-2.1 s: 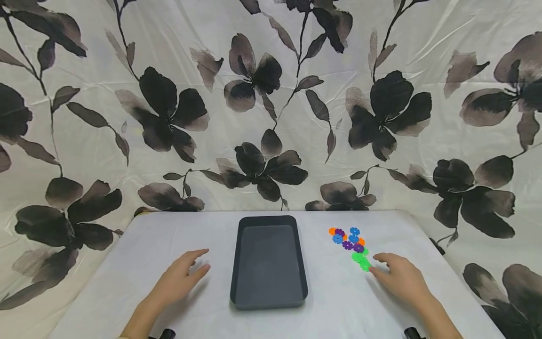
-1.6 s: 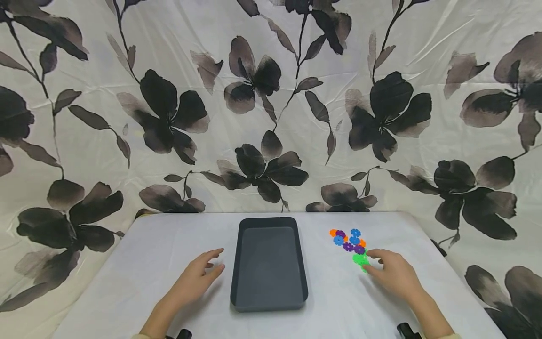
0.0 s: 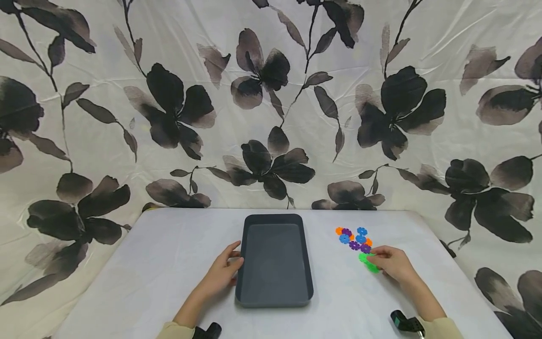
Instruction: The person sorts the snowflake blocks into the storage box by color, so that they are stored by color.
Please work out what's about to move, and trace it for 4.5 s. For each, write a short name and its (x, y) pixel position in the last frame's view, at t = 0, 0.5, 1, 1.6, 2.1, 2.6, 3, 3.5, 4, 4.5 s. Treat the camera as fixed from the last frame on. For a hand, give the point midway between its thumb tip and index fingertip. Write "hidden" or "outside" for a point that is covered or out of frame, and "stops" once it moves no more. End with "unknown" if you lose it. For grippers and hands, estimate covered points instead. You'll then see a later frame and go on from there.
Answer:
green snowflake block: (363, 257) (363, 257) (363, 257) (362, 254) (363, 245) (343, 233) (321, 228) (296, 226) (277, 226) (265, 230)
right hand: (360, 253) (357, 254) (356, 254) (357, 256) (355, 241) (335, 228) (313, 223) (290, 221) (272, 221) (260, 224)

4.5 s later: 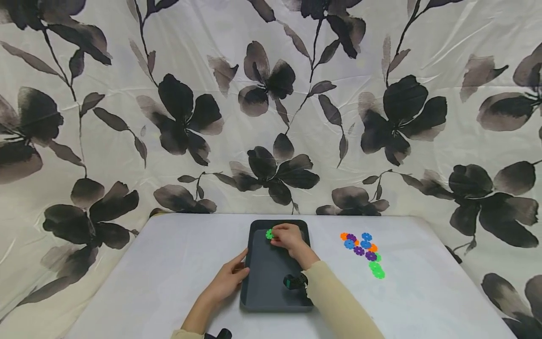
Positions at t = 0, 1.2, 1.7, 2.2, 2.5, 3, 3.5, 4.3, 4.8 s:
green snowflake block: (270, 234) (264, 234) (262, 234) stops
right hand: (265, 228) (258, 230) (256, 230) (256, 230) (254, 231) stops

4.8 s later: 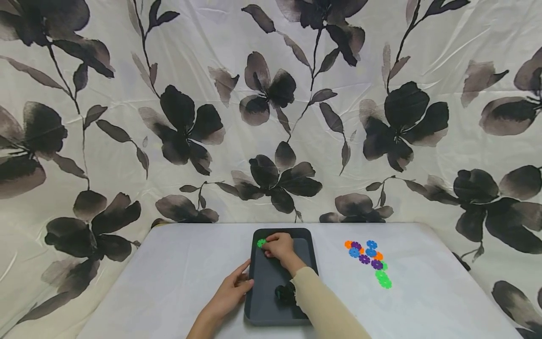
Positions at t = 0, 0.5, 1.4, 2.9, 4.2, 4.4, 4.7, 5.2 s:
green snowflake block: (385, 283) (385, 283) (385, 283) (385, 283) (385, 280) (384, 281) (379, 281) (358, 274)
right hand: (256, 242) (261, 236) (320, 234) (378, 272) (374, 276) (373, 277) (368, 278) (348, 268)

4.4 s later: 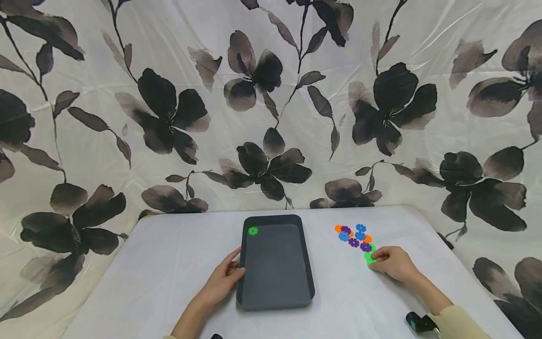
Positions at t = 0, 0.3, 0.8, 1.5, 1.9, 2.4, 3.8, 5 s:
green snowflake block: (372, 265) (367, 265) (347, 259) (318, 244) (303, 237) (289, 230) (268, 226) (264, 228)
right hand: (362, 261) (356, 262) (337, 253) (310, 239) (296, 232) (282, 225) (263, 223) (258, 225)

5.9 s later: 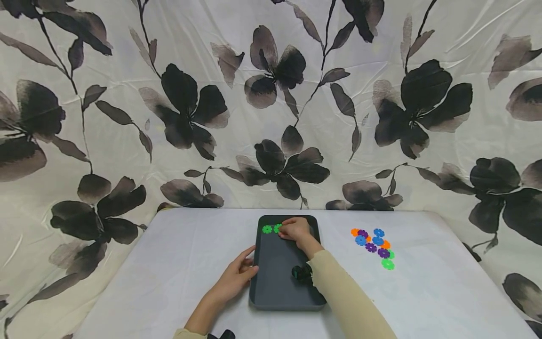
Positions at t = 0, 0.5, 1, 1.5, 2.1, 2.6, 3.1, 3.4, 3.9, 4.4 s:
right hand: (273, 226) (273, 226) (272, 226) (272, 227) (272, 227) (272, 227) (274, 220) (291, 212) (346, 214) (381, 236)

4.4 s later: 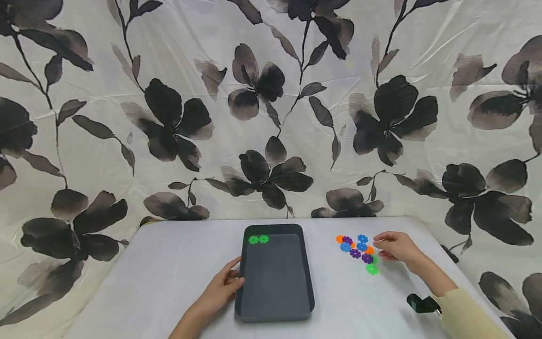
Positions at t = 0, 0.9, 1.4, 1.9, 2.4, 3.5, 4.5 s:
green snowflake block: (372, 269) (372, 269) (369, 266) (366, 264) (345, 253) (308, 235) (280, 232)
left hand: (237, 264) (236, 260) (237, 251) stops
right hand: (364, 241) (362, 262) (359, 265) (358, 264) (335, 250) (298, 233) (272, 231)

